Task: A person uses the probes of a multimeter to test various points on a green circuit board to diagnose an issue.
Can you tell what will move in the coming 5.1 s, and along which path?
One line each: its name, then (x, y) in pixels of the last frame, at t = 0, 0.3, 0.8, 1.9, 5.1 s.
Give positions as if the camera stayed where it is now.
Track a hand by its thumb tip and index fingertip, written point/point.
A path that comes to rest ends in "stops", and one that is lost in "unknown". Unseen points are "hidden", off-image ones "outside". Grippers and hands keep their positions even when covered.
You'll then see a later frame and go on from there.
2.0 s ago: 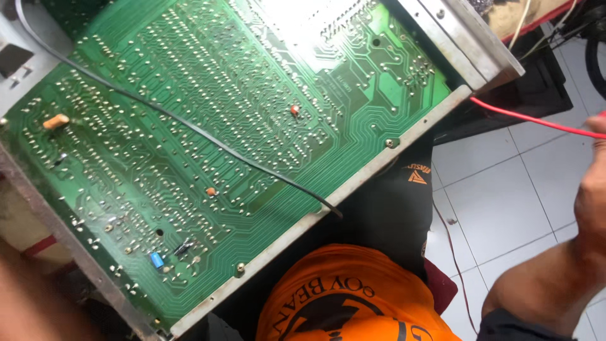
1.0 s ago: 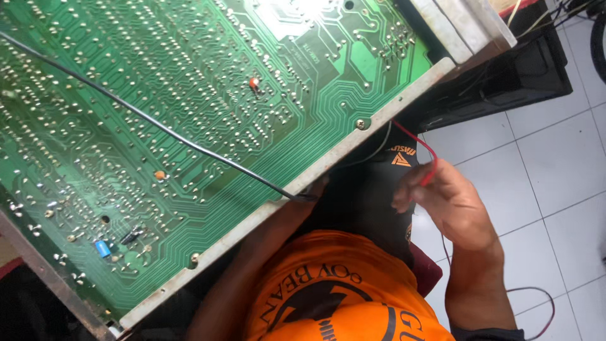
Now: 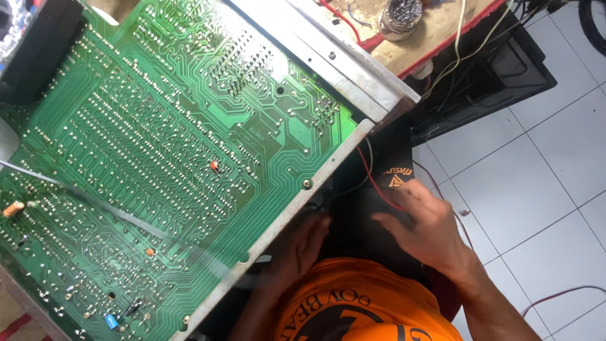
red multimeter probe with lead: (396, 206) (379, 229) (395, 232) (407, 204) (201, 208)
black multimeter probe with lead: (248, 280) (369, 251) (388, 248) (383, 183) (89, 319)
left hand: (324, 227)/(329, 225) (362, 281)/(355, 276) (378, 336)/(383, 302) (315, 335)/(355, 310) unknown
right hand: (376, 216)/(382, 191) (359, 238)/(355, 203) (364, 239)/(362, 224) (371, 192)/(386, 185) (194, 217)/(198, 208)

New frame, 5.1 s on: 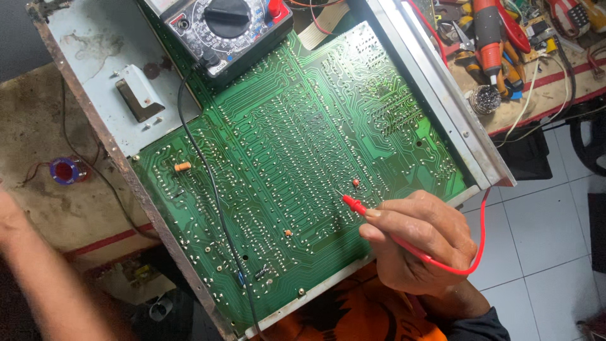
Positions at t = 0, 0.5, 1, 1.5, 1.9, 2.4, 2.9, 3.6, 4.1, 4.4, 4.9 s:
right hand: (367, 223)/(373, 218) (361, 220)/(366, 214) (361, 217)/(370, 216) (367, 218)/(377, 222) (369, 218)/(378, 221) (366, 216)/(377, 222) (366, 213)/(379, 219) stops

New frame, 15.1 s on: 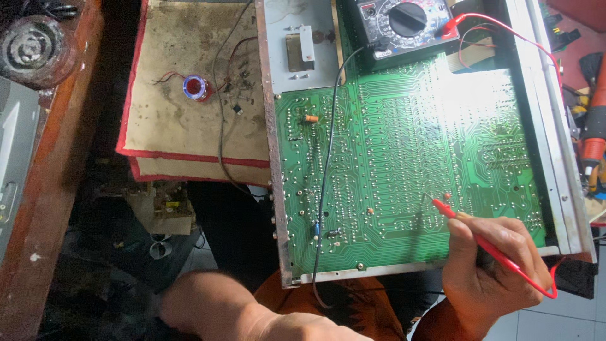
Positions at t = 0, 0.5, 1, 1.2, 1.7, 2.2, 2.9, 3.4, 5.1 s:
right hand: (460, 214)/(463, 220) (457, 217)/(459, 227) (454, 221)/(458, 230) (452, 221)/(459, 229) (451, 223)/(457, 231) (447, 223)/(456, 232) (456, 229)/(464, 234) (457, 227)/(466, 231) (462, 223)/(466, 222)

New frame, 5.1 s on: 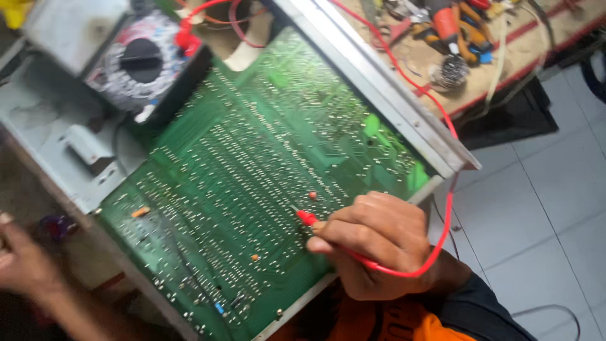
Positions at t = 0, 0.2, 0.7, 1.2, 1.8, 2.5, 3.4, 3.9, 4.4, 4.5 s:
right hand: (311, 242)/(320, 232) (314, 237)/(328, 235) (313, 227)/(328, 229) (313, 226)/(326, 227) (313, 229)/(328, 229) stops

